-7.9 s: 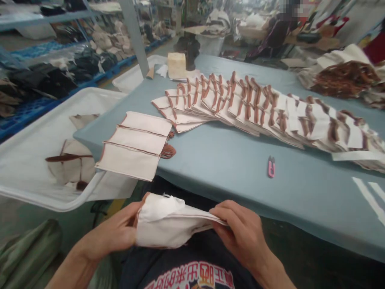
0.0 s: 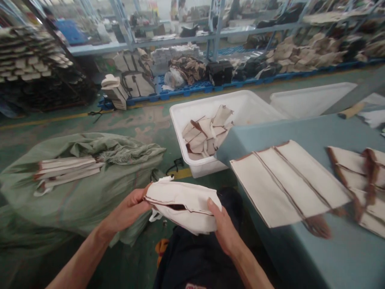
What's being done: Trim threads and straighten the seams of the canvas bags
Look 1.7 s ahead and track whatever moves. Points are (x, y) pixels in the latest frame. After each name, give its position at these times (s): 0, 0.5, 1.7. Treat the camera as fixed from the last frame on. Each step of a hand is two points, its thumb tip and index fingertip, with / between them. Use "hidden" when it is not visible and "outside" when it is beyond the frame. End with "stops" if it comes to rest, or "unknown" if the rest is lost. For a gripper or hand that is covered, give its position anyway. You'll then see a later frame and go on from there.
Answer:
cream canvas bag with brown trim: (182, 206) (189, 210) (193, 215)
left hand: (161, 208)/(167, 205) (173, 212)/(179, 205) (174, 211)/(175, 211)
right hand: (209, 198)/(200, 198) (205, 205)/(202, 202) (222, 201)/(216, 199)

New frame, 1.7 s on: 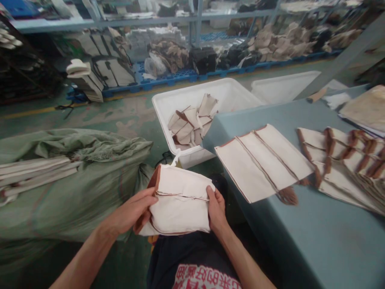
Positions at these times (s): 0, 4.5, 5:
cream canvas bag with brown trim: (263, 163) (381, 209) hidden
left hand: (159, 201)/(160, 201) (303, 273)/(284, 259) outside
right hand: (208, 186)/(202, 185) (327, 260)/(322, 235) outside

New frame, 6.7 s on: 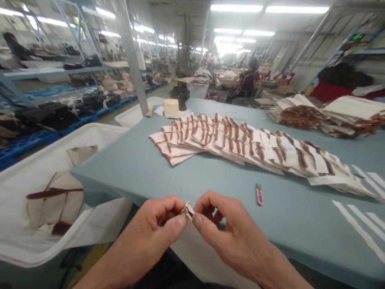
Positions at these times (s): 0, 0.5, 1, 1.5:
cream canvas bag with brown trim: (191, 241) (177, 243) (177, 241) (171, 241)
left hand: (187, 217)/(188, 231) (172, 247)/(177, 266) (182, 249)/(179, 265) (172, 231)/(170, 254)
right hand: (193, 213)/(198, 226) (184, 241)/(185, 253) (187, 247)/(186, 257) (172, 251)/(175, 258)

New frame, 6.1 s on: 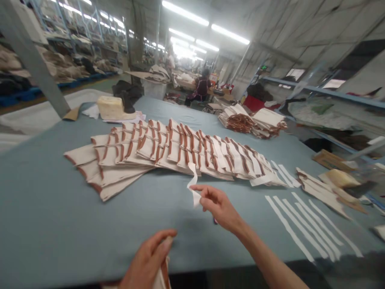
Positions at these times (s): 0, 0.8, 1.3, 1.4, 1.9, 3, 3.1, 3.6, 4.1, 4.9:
cream canvas bag with brown trim: (160, 277) outside outside outside outside outside outside outside outside outside
white fabric strip: (194, 185) outside outside outside outside outside outside outside outside outside
left hand: (177, 238)/(179, 236) outside outside outside outside outside outside outside outside outside
right hand: (200, 199)/(204, 205) outside outside outside outside outside outside outside outside unknown

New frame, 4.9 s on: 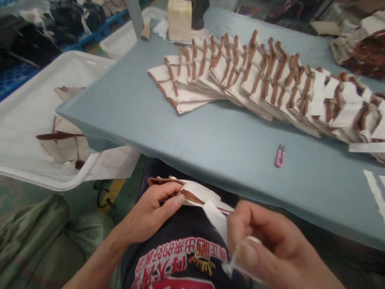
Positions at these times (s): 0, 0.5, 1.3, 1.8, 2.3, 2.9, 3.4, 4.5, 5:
cream canvas bag with brown trim: (194, 195) (197, 192) (194, 198) (200, 197) (199, 191) (197, 188) (192, 186) (193, 189) (199, 201)
white fabric strip: (221, 226) (208, 179) (199, 181) (201, 183) (199, 180) (198, 181) (197, 182) (207, 201) (209, 199)
left hand: (185, 195)/(196, 202) (194, 177)/(203, 186) (200, 182)/(199, 196) (204, 184)/(208, 191) (198, 181)/(207, 190) (196, 184)/(207, 184) (196, 186)/(204, 187) (196, 190)/(203, 198) (202, 193)/(208, 206)
right hand: (222, 228)/(227, 242) (212, 174)/(213, 186) (201, 176)/(204, 183) (203, 179)/(206, 185) (205, 179)/(207, 185) (203, 180)/(206, 187) (201, 181)/(203, 186) (196, 181)/(203, 186) (206, 200)/(209, 199)

